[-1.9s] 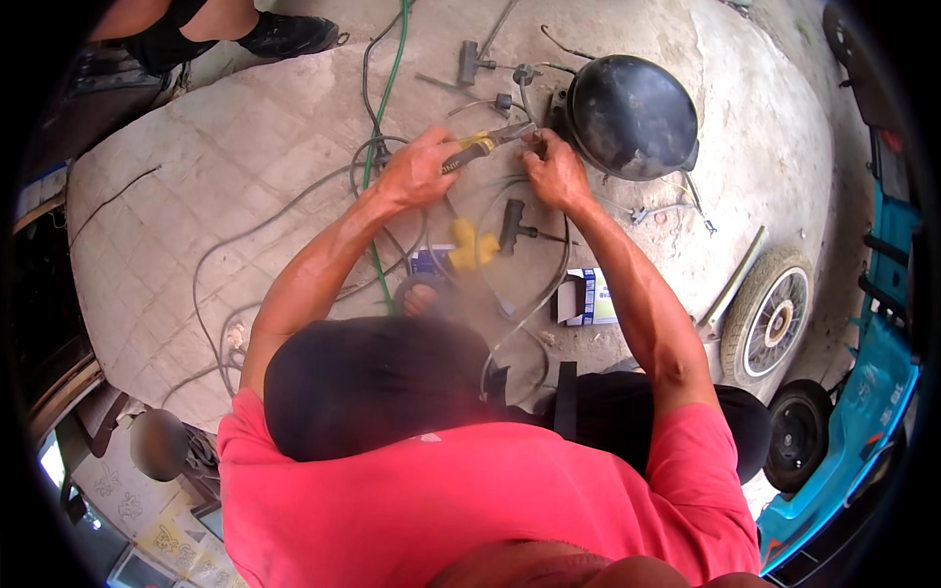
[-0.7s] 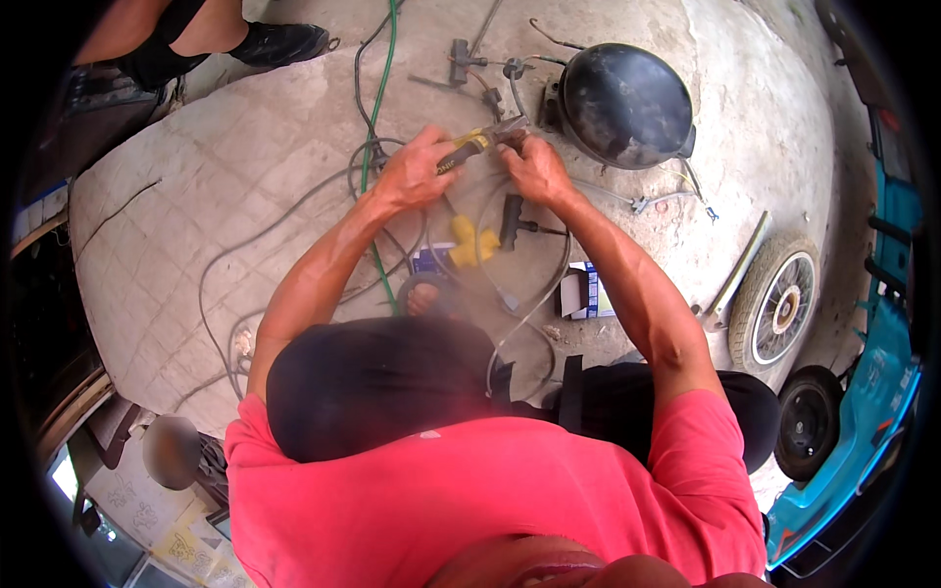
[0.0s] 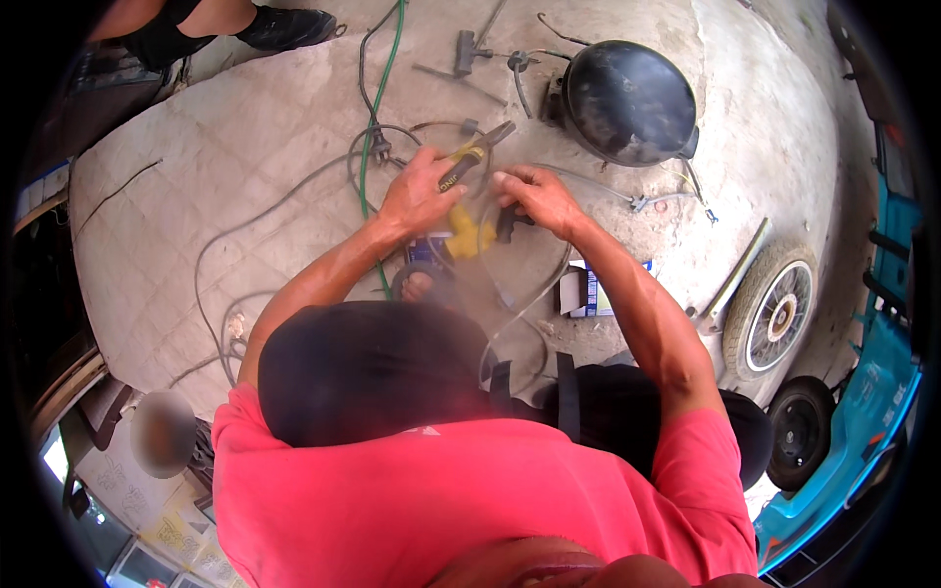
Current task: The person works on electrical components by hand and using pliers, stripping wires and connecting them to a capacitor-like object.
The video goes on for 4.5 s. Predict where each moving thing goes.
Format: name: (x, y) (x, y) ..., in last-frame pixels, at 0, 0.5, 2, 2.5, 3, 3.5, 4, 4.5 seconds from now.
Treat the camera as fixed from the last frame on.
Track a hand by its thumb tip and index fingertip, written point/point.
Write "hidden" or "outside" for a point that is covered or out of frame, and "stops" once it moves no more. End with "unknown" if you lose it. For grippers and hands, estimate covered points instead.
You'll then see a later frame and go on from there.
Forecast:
yellow-handled pliers: (473, 151) (532, 179) stops
left hand: (462, 190)/(461, 165) (523, 197)/(515, 190) (531, 140)/(531, 147) stops
right hand: (498, 183)/(497, 174) (525, 187)/(515, 193) (554, 203)/(516, 179) (551, 201)/(518, 178) (549, 192)/(515, 178) stops

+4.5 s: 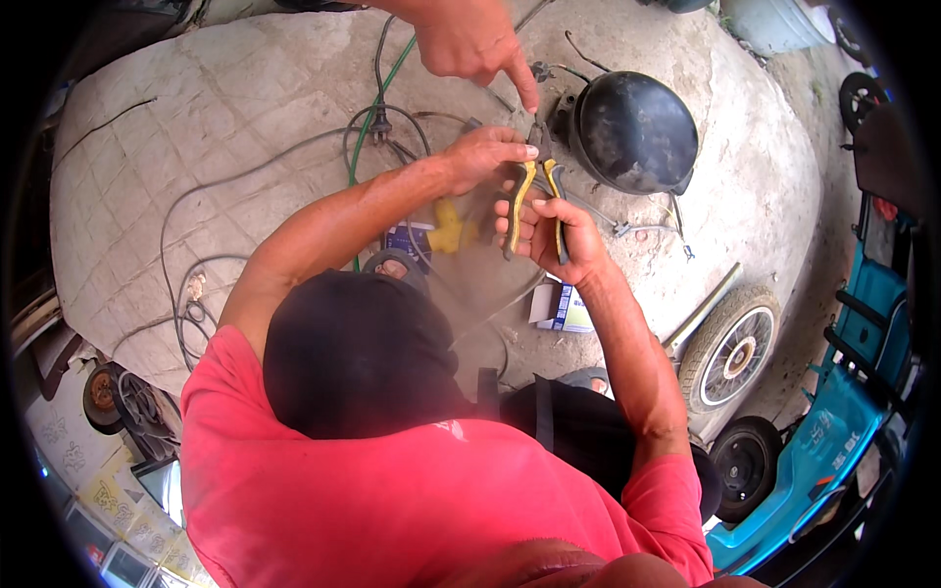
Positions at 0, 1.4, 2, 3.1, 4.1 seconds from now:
yellow-handled pliers: (535, 185) (542, 205) (465, 238) (359, 217) (268, 207)
brown wire with small black connector: (472, 126) hidden hidden (449, 160) (449, 160)
left hand: (534, 149)/(531, 156) (525, 118)/(533, 132) (478, 109)/(485, 118) (357, 185)/(335, 192) (397, 115)/(375, 113)
right hand: (540, 200)/(509, 186) (525, 223)/(507, 211) (481, 277)/(481, 255) (529, 282)/(532, 266) (467, 267)/(463, 230)

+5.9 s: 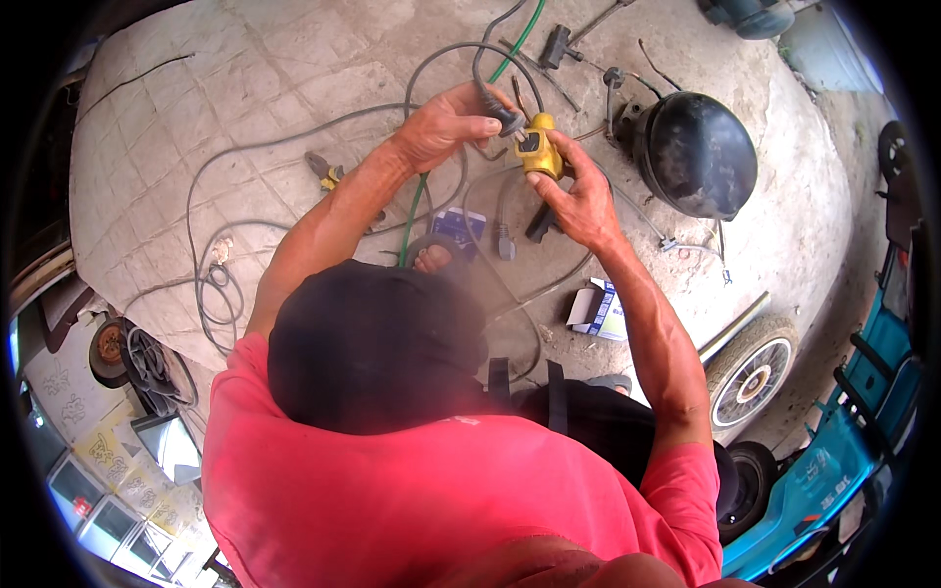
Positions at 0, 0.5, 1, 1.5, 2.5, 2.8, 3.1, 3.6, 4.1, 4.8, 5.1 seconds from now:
yellow multi-way extension socket: (538, 150) (536, 147) (535, 150) (533, 160) (523, 156) (526, 157) (521, 171) (507, 180) (499, 190) stops
black power plug with cord: (506, 119) (508, 112) (509, 112) (510, 125) (503, 122) (504, 122) (494, 143) hidden hidden hidden hidden
left hand: (495, 125)/(510, 103) (497, 117)/(509, 95) (505, 118)/(512, 103) (506, 129)/(513, 112) (510, 107)/(508, 112) (510, 116)/(500, 126) (505, 106)/(492, 126) (568, 93)/(575, 121) (588, 96)/(608, 134) stops
right hand: (533, 178)/(548, 134) (529, 168)/(543, 128) (530, 164)/(538, 131) (530, 170)/(536, 142) (519, 157)/(528, 142) (522, 159)/(531, 143) (510, 183)/(526, 159) (498, 204)/(516, 162) (501, 213)/(511, 171) (519, 215)/(522, 193) (517, 221)/(520, 199)

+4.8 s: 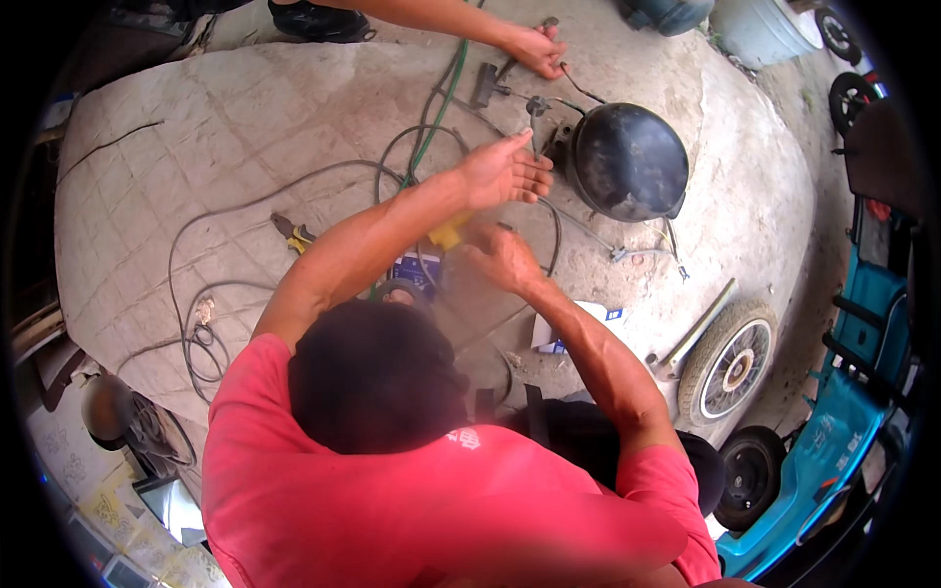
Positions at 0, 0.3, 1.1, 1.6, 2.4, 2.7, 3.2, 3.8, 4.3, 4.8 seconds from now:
left hand: (524, 130)/(549, 168) (521, 129)/(545, 166) (512, 130)/(535, 165) (508, 131)/(534, 165) (511, 149)/(530, 171) (476, 167)/(487, 172) (437, 173)/(444, 171) (394, 182)/(394, 173) (310, 233)/(281, 230) (303, 240)/(285, 231)

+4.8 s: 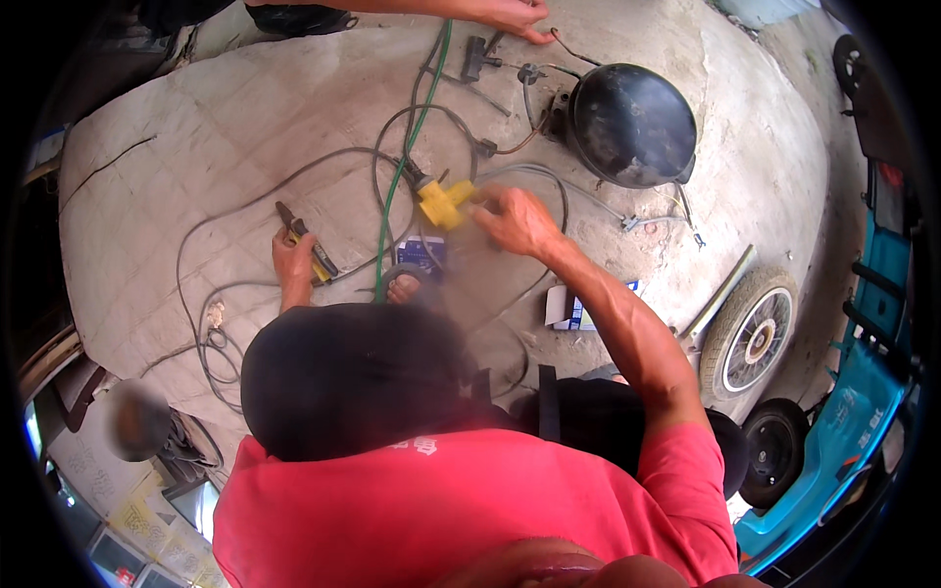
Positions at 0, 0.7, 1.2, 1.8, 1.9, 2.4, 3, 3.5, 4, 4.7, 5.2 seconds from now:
yellow-handled pliers: (304, 243) (500, 210) (516, 201) (521, 192) stops
left hand: (306, 232)/(289, 225) (496, 196)/(506, 185) (532, 162)/(536, 180) (538, 149)/(537, 171) (539, 149)/(537, 171) (539, 149)/(538, 171) (546, 155)/(560, 173) stops
right hand: (477, 214)/(480, 203) (475, 271)/(465, 258) (523, 252)/(482, 234) (529, 238)/(484, 214) (528, 236)/(482, 214) (528, 220)/(485, 211) (532, 223)/(487, 211) (531, 225)/(490, 214) (523, 223)/(491, 213) (525, 226)/(489, 214) (519, 225)/(482, 211)

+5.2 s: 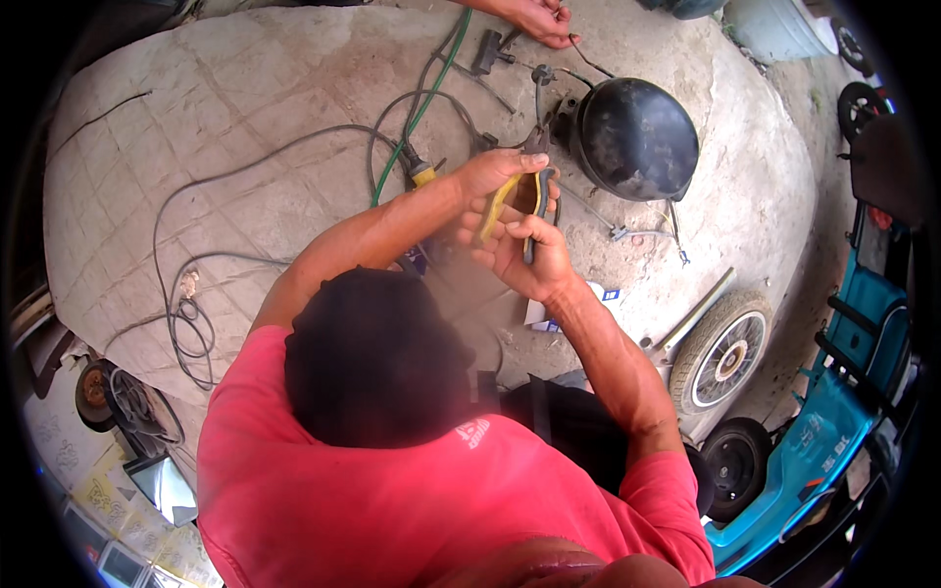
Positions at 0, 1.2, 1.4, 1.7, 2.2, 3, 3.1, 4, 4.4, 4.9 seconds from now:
yellow-handled pliers: (520, 185) (498, 237) (504, 237) (511, 255) stops
yellow multi-way extension socket: (425, 178) (441, 188) (442, 188) (449, 200) (482, 199) (470, 180) (471, 178) (462, 200) (484, 176) (496, 213)
black power plug with cord: (412, 159) hidden hidden hidden (459, 163) (444, 152) (443, 151) (395, 111) (437, 145) (440, 143)
left hand: (542, 155)/(554, 174) (445, 197)/(419, 149) (445, 191)/(426, 156) (445, 167)/(436, 158) (444, 140)/(450, 155) (449, 128)/(457, 145) (449, 128)/(456, 145) (404, 92)/(413, 110) (429, 147)/(420, 139) (428, 255)/(446, 235)
right hand: (514, 222)/(476, 204) (477, 300)/(495, 313) (471, 307)/(496, 316) (467, 224)/(472, 224) (479, 200)/(463, 194) (482, 186)/(460, 185) (483, 184)/(463, 186) (458, 196)/(452, 206) (476, 180)/(482, 189) (503, 238)/(477, 218)

